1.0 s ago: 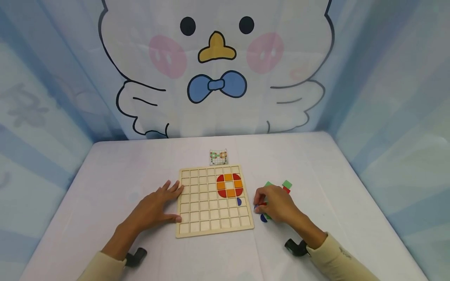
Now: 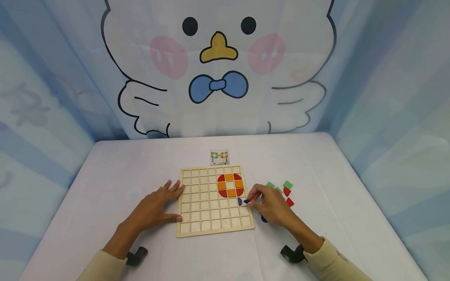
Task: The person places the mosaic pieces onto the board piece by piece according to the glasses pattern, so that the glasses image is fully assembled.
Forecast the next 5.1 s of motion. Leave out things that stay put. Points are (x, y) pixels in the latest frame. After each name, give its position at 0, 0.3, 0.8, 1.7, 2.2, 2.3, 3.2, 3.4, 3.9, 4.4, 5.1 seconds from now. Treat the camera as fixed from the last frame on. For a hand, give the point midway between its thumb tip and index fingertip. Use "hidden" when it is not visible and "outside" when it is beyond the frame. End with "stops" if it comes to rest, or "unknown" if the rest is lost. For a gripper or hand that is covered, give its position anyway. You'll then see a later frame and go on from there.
blue semicircle tile: (247, 201) (243, 202) (242, 210) stops
blue semicircle tile: (264, 219) (264, 219) (264, 219) (264, 219) (263, 218) (263, 217) (254, 213) (253, 211) (246, 207) (237, 223) (236, 223)
right hand: (249, 201) (243, 202) (243, 209) (247, 205) (262, 214) (262, 216) (255, 214) (253, 211) (245, 208) (238, 219) (236, 221)

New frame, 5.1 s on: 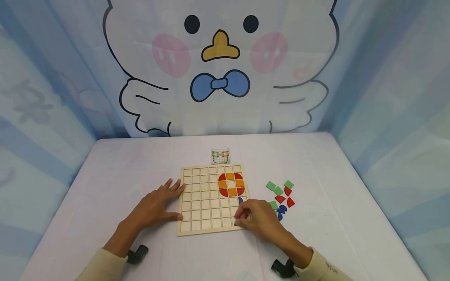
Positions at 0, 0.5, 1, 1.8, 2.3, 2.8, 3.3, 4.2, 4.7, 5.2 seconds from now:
green square tile: (271, 186) (271, 186) (271, 186) (271, 185) (266, 188) (246, 186) (223, 187) (213, 186) stops
right hand: (237, 220) (237, 221) (252, 201) (270, 183) (267, 185) (247, 184) (226, 184) (216, 184) (220, 183) (248, 184)

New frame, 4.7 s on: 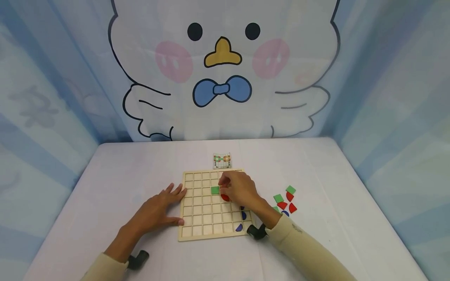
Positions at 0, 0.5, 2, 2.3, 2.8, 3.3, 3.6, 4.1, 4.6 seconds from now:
green square tile: (278, 198) hidden (262, 194) (243, 191) (220, 189) (207, 191) stops
right hand: (222, 187) (250, 188) (264, 192) (245, 189) (223, 188) (209, 189) (209, 189) (211, 189) (233, 183)

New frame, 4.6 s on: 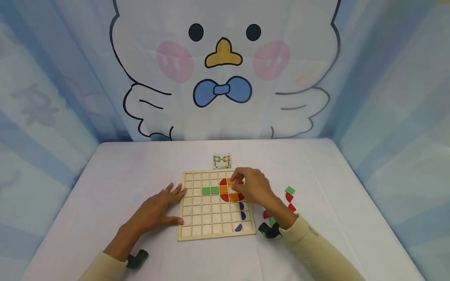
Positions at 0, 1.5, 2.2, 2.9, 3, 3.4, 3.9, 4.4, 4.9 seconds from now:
red quarter-circle tile: (266, 215) (266, 213) (258, 204) (232, 193) (228, 190) (217, 184) (207, 181) stops
right hand: (233, 184) (264, 213) (258, 204) (232, 191) (229, 188) (218, 182) (208, 179) stops

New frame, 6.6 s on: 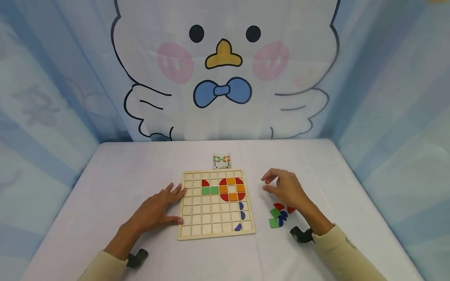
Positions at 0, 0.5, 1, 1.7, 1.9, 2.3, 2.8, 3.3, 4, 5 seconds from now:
green square tile: (289, 191) (289, 191) (289, 190) (289, 189) (285, 187) (263, 182) (233, 176) (206, 179) (197, 183) (197, 184)
right hand: (264, 183) (285, 182) (290, 185) (289, 188) (285, 185) (265, 180) (236, 174) (210, 178) (200, 182) (228, 179)

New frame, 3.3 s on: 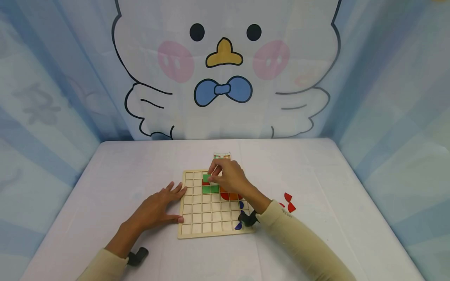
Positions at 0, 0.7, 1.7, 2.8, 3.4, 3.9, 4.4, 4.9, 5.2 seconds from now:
green square tile: (207, 178) (197, 182) stops
red quarter-circle tile: (282, 205) (282, 205) hidden (278, 205) (279, 206) (268, 199) (247, 195) (228, 192) (216, 190)
right hand: (210, 177) (201, 181) (229, 178) (276, 205) (279, 207) (269, 200) (248, 194) (229, 192) (217, 190)

